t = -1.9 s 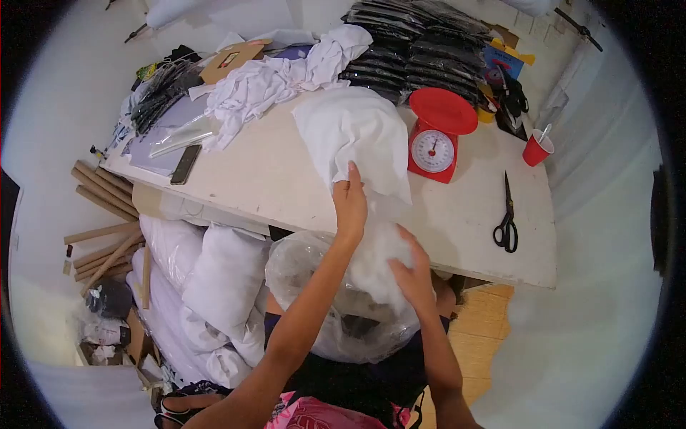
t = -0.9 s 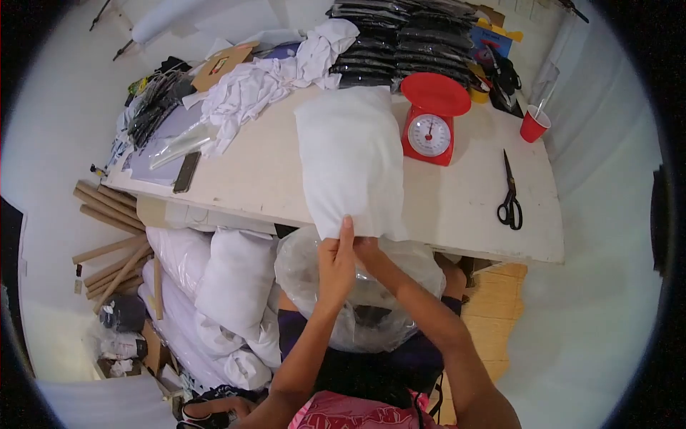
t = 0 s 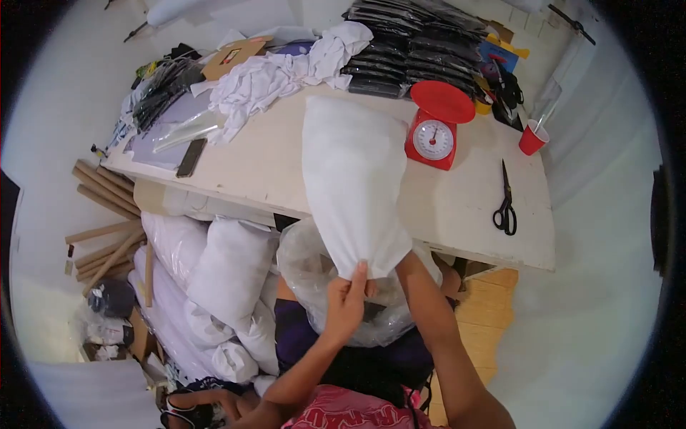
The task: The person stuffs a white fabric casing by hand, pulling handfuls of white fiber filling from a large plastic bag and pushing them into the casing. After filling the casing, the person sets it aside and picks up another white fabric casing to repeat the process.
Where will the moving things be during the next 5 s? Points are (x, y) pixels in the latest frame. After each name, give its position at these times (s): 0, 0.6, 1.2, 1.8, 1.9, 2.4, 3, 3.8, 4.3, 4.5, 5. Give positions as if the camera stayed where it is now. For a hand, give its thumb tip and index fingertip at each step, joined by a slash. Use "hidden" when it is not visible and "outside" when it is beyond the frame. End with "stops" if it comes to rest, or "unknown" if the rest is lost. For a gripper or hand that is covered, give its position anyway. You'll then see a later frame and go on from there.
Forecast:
white fabric casing: (356, 180) (355, 205) (359, 194) (378, 210) stops
handful of white fiber filling: hidden hidden hidden hidden hidden hidden (369, 304) (361, 319) (329, 306) (375, 311) (363, 319)
left hand: (363, 267)/(371, 292) (380, 306)/(384, 323) (344, 268)/(355, 297) (374, 288)/(378, 278) (379, 289)/(386, 278) (379, 288)/(381, 279) (366, 305)/(366, 285) (352, 310)/(355, 291) (314, 302)/(328, 283) (325, 304)/(325, 276) (367, 338)/(358, 302)
right hand: (367, 217)/(367, 200) (371, 238)/(374, 221) (366, 233)/(372, 210) (389, 314)/(392, 303) (391, 320)/(394, 308) (392, 320)/(394, 306) (366, 321)/(386, 289) (426, 307)/(430, 288) (360, 332)/(366, 309) (390, 324)/(397, 301) (355, 349)/(381, 307)

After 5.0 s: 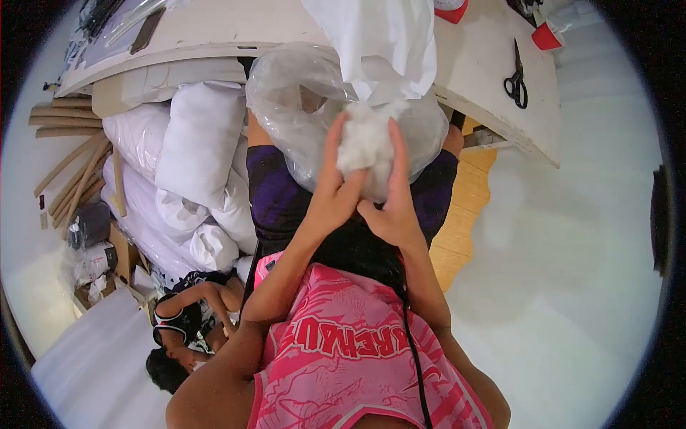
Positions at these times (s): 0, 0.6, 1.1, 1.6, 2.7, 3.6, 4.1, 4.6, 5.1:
handful of white fiber filling: (367, 145) (348, 182) (363, 160) (349, 169) (383, 191) (371, 179) (444, 174) (413, 167) (377, 159)
left hand: (371, 175)/(358, 124) (325, 176)/(327, 147) (334, 172)/(332, 143) (296, 148)/(309, 143) (332, 149)/(335, 150) (321, 143)/(320, 105) (406, 204)/(395, 164) (412, 198)/(409, 122) (370, 173)/(358, 116)
right hand: (357, 188)/(393, 127) (390, 200)/(377, 200) (362, 188)/(365, 168) (360, 201)/(370, 155) (378, 199)/(403, 164) (392, 226)/(403, 210) (479, 174)/(495, 133) (411, 197)/(475, 115) (382, 209)/(466, 128)

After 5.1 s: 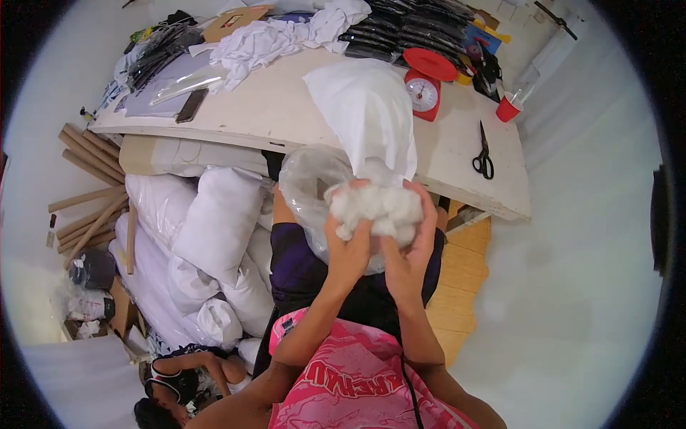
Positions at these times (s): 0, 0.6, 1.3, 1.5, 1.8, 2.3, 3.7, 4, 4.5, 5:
handful of white fiber filling: (375, 209) (416, 230) (406, 246) (404, 234) (380, 237) (362, 227) (357, 208) (347, 202) (384, 188) (400, 210)
left hand: (372, 219)/(365, 188) (401, 247)/(409, 243) (388, 242)/(392, 211) (393, 234)/(389, 195) (384, 241)/(382, 225) (338, 212)/(332, 197) (335, 195)/(334, 193) (311, 183)/(322, 177) (367, 198)/(362, 183) (375, 203)/(375, 207)
right hand: (380, 235)/(418, 186) (425, 222)/(428, 223) (439, 228)/(431, 212) (424, 226)/(413, 199) (396, 238)/(398, 237) (408, 263)/(415, 264) (387, 207)/(388, 226) (405, 209)/(405, 224) (385, 199)/(389, 183) (434, 195)/(431, 181)

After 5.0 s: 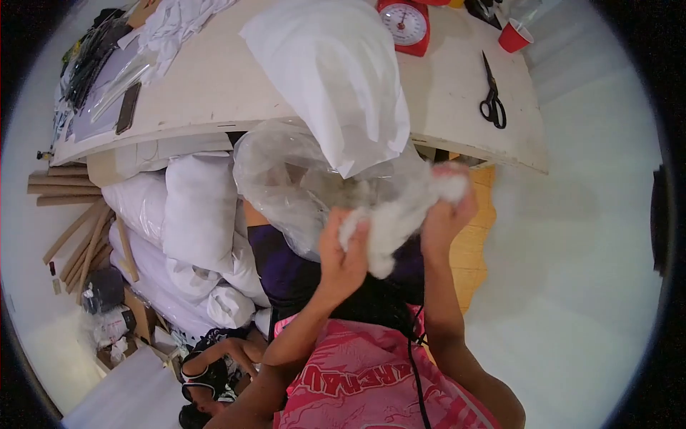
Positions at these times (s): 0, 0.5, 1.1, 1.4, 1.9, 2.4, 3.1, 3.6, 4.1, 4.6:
white fabric casing: (334, 77) (334, 77) (334, 70) (331, 61) (329, 75) (299, 73) (309, 93) (319, 66) (318, 80) (324, 67)
handful of white fiber filling: (394, 220) (426, 187) (393, 188) (362, 155) hidden hidden hidden hidden hidden hidden
left hand: (356, 219)/(358, 221) (384, 219)/(383, 190) (333, 106)/(334, 104) (321, 121)/(341, 142) (356, 185)/(360, 167) (331, 157)/(341, 163) (357, 253)/(365, 246) (319, 115)/(337, 119) (352, 185)/(359, 203) (337, 181)/(343, 192)
right hand: (442, 187)/(437, 168) (416, 196)/(412, 178) (397, 187)/(407, 168) (360, 158)/(362, 118) (371, 60)/(364, 41) (340, 117)/(345, 97) (340, 91)/(332, 75) (361, 108)/(354, 95) (351, 93)/(336, 85) (347, 126)/(355, 101)

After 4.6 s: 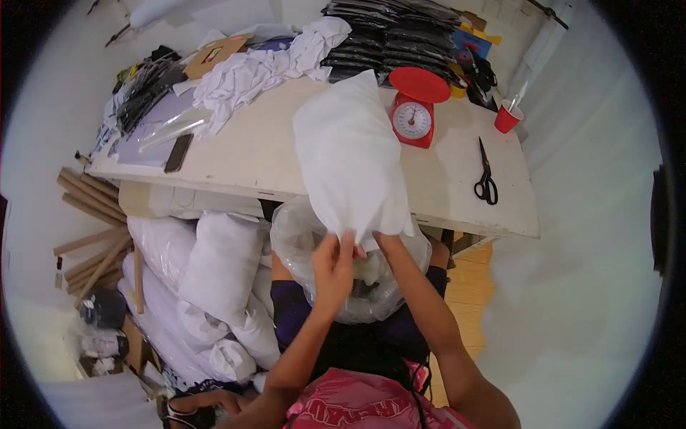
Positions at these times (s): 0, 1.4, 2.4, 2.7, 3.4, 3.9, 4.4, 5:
white fabric casing: (352, 159) (345, 172) stops
handful of white fiber filling: hidden hidden (352, 269) (353, 269) (364, 287) (351, 300) (363, 285) (387, 290)
left hand: (355, 238)/(358, 247) (382, 275)/(383, 255) (339, 259)/(343, 242) (322, 254)/(334, 248) (326, 275)/(322, 255) (333, 305)/(337, 295) (350, 287)/(346, 259) (357, 309)/(362, 298)
right hand: (365, 205)/(371, 186) (412, 242)/(425, 222) (352, 286)/(366, 250) (368, 284)/(366, 273) (404, 297)/(403, 293) (370, 302)/(367, 288) (375, 315)/(385, 258) (414, 283)/(416, 294)

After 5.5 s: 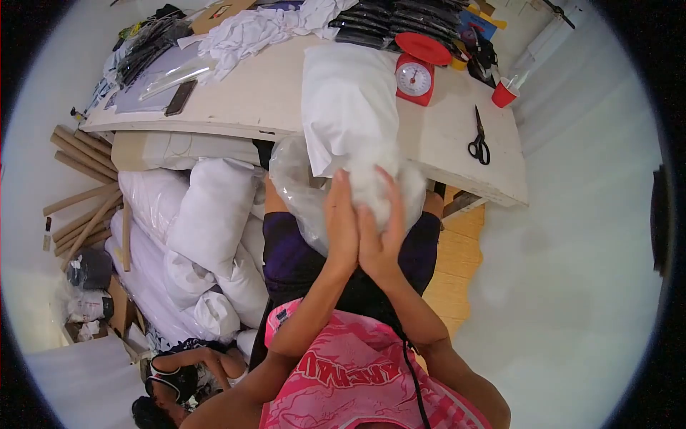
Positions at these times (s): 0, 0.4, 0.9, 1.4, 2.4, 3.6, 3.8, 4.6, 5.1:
white fabric casing: (349, 105) (349, 105) (349, 105) (349, 105) (349, 105) (350, 102) (341, 110) (337, 149) (337, 149)
handful of white fiber filling: (371, 184) (380, 192) (394, 199) (353, 191) (312, 184) hidden hidden hidden hidden
left hand: (337, 179)/(356, 169) (334, 180)/(342, 162) (356, 212)/(362, 175) (345, 181)/(360, 169) (322, 180)/(325, 168) (373, 113)/(372, 99) (376, 135)/(369, 111) (360, 203)/(359, 196) (369, 201)/(366, 193)
right hand: (377, 206)/(382, 178) (418, 204)/(433, 153) (427, 202)/(431, 165) (364, 208)/(370, 162) (333, 213)/(328, 165) (365, 181)/(359, 161) (392, 158)/(391, 141) (422, 149)/(428, 134) (421, 190)/(422, 181)

